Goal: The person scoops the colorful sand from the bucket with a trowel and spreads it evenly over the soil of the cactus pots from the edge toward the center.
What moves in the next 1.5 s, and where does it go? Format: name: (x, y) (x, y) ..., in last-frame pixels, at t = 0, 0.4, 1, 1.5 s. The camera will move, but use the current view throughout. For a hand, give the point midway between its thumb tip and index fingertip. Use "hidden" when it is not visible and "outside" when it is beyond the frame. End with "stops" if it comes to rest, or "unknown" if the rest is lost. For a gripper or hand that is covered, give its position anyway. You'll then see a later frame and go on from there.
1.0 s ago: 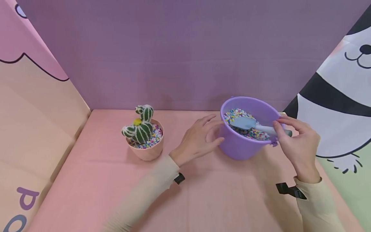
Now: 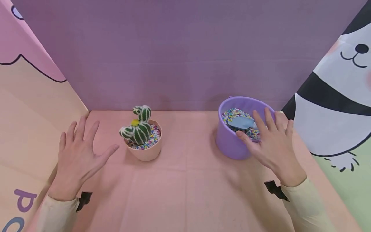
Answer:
right hand: (251, 123) (249, 123) (247, 120) (214, 128)

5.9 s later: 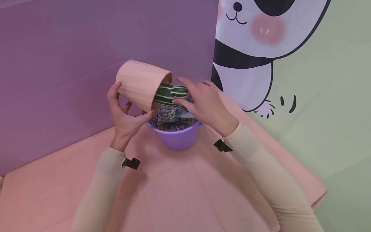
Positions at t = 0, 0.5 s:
cactus in a peach pot: (152, 88) (135, 82)
left hand: (146, 95) (132, 91)
right hand: (183, 92) (187, 82)

